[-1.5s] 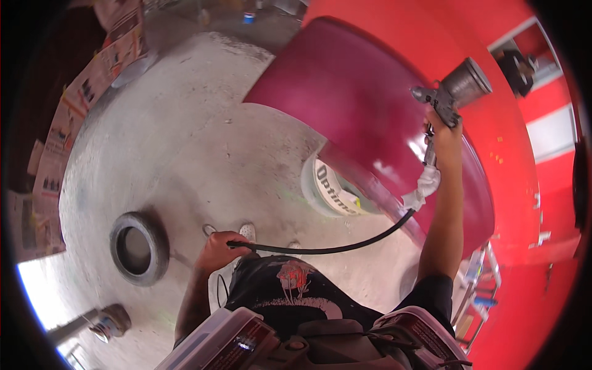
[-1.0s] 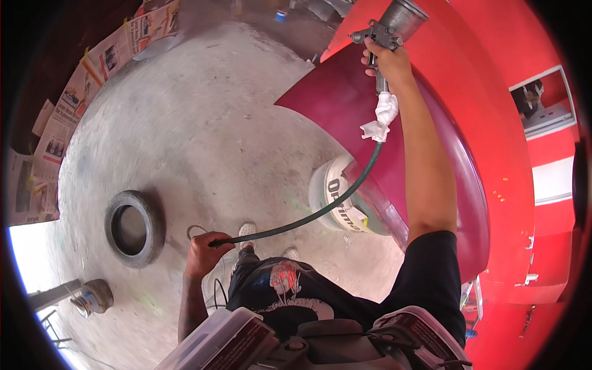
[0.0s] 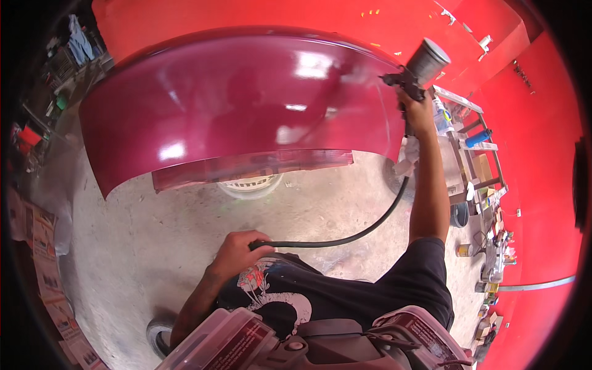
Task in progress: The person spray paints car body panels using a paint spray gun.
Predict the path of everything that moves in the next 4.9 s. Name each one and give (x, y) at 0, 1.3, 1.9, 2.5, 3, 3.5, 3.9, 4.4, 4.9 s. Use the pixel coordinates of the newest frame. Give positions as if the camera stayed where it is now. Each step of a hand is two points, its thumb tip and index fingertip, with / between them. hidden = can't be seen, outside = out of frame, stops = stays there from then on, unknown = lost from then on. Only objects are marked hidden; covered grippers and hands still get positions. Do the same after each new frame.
metal paint spray gun with cup: (413, 79) (137, 36) (63, 82) (300, 2) (447, 66) (450, 61) outside (100, 21) (79, 43)
dark green air hose: (344, 240) (178, 248) (133, 231) (269, 230) (382, 212) (380, 203) (309, 220) (144, 216) (117, 209)
left hand: (271, 251)/(268, 243) (162, 274)/(157, 269) (141, 292)/(137, 289) (196, 255)/(192, 247) (294, 238)/(291, 226) (290, 237)/(289, 225) (221, 255)/(221, 245) (152, 282)/(148, 275) (136, 283)/(132, 278)
right hand: (399, 88)/(402, 93) (132, 61)/(144, 57) (62, 100)/(68, 98) (287, 19)/(295, 22) (433, 70)/(436, 77) (436, 64)/(436, 67) (345, 2)/(351, 4) (95, 41)/(105, 36) (72, 61)/(79, 60)

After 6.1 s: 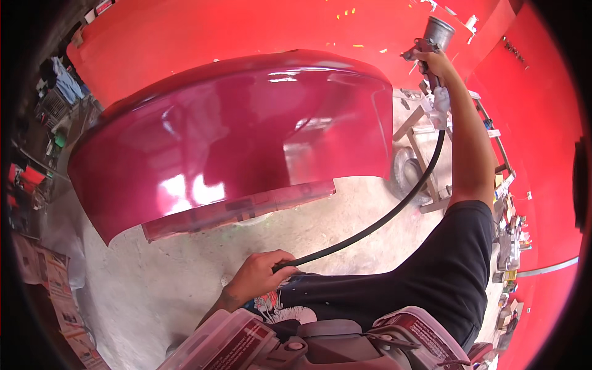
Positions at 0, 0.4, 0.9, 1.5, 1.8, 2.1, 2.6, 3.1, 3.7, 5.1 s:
metal paint spray gun with cup: (428, 46) (462, 126) (398, 269) (325, 297) (316, 293) (309, 283) (316, 287) (428, 237) (468, 126) (453, 118)
dark green air hose: (379, 224) (370, 267) (278, 312) (247, 317) (253, 318) (267, 322) (240, 284) (346, 267) (429, 207) (453, 166)
left hand: (293, 270)/(291, 260) (289, 278)/(288, 270) (226, 295)/(225, 288) (223, 310)/(225, 303) (242, 307)/(246, 299) (264, 308)/(270, 302) (292, 312)/(297, 308) (393, 280)/(394, 280) (443, 174)/(443, 176) (452, 157)/(452, 157)
right hand: (412, 50)/(417, 58) (450, 129)/(448, 128) (379, 272)/(392, 262) (302, 306)/(323, 292) (294, 305)/(314, 289) (287, 302)/(303, 284) (297, 305)/(310, 285) (412, 247)/(421, 233) (459, 133)/(453, 132) (452, 130)/(449, 120)

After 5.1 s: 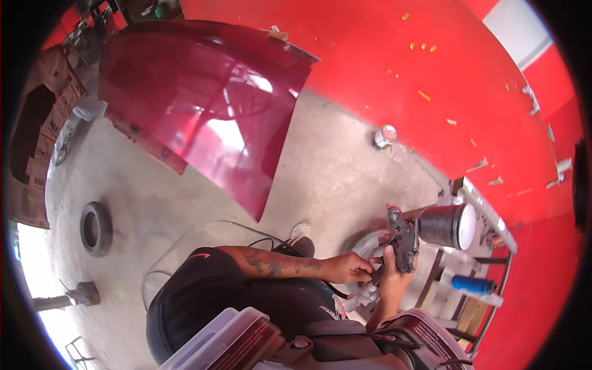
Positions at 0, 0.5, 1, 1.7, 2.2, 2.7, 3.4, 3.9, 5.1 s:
metal paint spray gun with cup: (413, 231) (446, 110) (440, 21) outside outside outside (116, 3) (124, 0) outside
dark green air hose: (333, 290) (389, 175) (386, 120) (359, 67) (337, 31) (289, 3) outside outside (282, 9)
left hand: (367, 281)/(369, 281) (412, 165)/(414, 163) (306, 193)/(299, 196) (354, 166)/(357, 174) (371, 100)/(374, 105) (331, 73)/(336, 80) (276, 23)/(280, 28) (272, 21)/(274, 25) (327, 48)/(331, 53)
right hand: (389, 246)/(405, 230) (435, 115)/(432, 111) (435, 27)/(428, 26) outside outside outside (116, 9)/(120, 10) (126, 6)/(128, 6) outside

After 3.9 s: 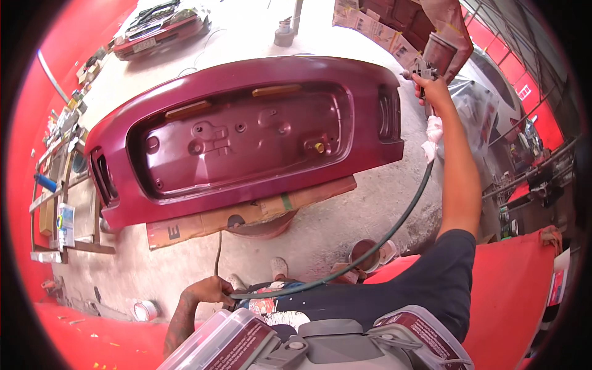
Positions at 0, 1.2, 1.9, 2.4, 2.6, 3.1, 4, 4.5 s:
metal paint spray gun with cup: (428, 68) (70, 127) (399, 62) (425, 93) (385, 81) (106, 116) (105, 209) (147, 228)
dark green air hose: (361, 258) (186, 296) (321, 286) (328, 282) (294, 298) (199, 310) (178, 326) (171, 318)
left hand: (234, 302)/(229, 299) (177, 321)/(174, 321) (211, 292)/(205, 287) (218, 286)/(210, 283) (204, 288)/(198, 287) (150, 306)/(152, 309) (141, 310)/(147, 313) (144, 312)/(150, 314)
right hand: (413, 74)/(416, 81) (72, 146)/(79, 145) (384, 72)/(388, 83) (406, 101)/(410, 104) (364, 95)/(372, 99) (106, 144)/(114, 138) (114, 236)/(116, 221) (148, 251)/(150, 228)

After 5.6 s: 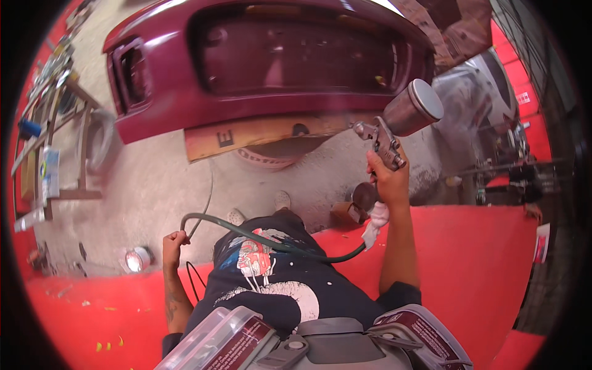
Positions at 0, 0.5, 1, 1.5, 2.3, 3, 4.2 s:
metal paint spray gun with cup: (390, 134) (451, 133) (465, 129) (472, 111) (481, 80) (480, 68) (423, 151)
dark green air hose: (276, 245) (353, 231) (389, 227) (401, 214) (413, 191) (415, 161) (277, 205)
left hand: (183, 231)/(187, 239) (234, 221)/(230, 223) (270, 211)/(261, 212) (274, 208)/(264, 208) (276, 208)/(266, 209) (288, 187)/(283, 192) (250, 220)/(238, 230)
right hand: (370, 153)/(377, 136) (437, 138)/(441, 134) (454, 136)/(456, 132) (462, 116)/(463, 113) (470, 79)/(469, 81) (468, 64)/(467, 69) (412, 157)/(416, 151)

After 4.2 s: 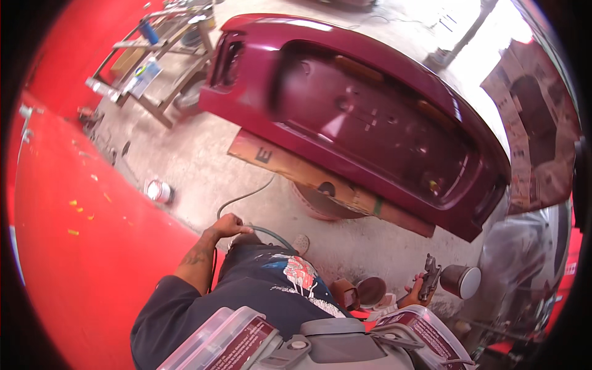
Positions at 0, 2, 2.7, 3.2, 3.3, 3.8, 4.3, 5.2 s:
metal paint spray gun with cup: (437, 279) (189, 80) (155, 79) (149, 105) (152, 117) (170, 79) (225, 10) outside
dark green air hose: (276, 236) (165, 91) (134, 93) (147, 83) (148, 84) (165, 60) (213, 9) outside
left hand: (251, 232)/(238, 232) (186, 84)/(188, 79) (167, 77)/(171, 73) (168, 62)/(169, 59) (169, 60)/(170, 57) (182, 39)/(186, 34) (212, 0)/outside outside
right hand: (421, 279)/(430, 275) (174, 88)/(192, 85) (153, 84)/(158, 90) (146, 101)/(154, 108) (150, 111)/(157, 119) (166, 81)/(173, 74) (218, 19)/(225, 9) outside

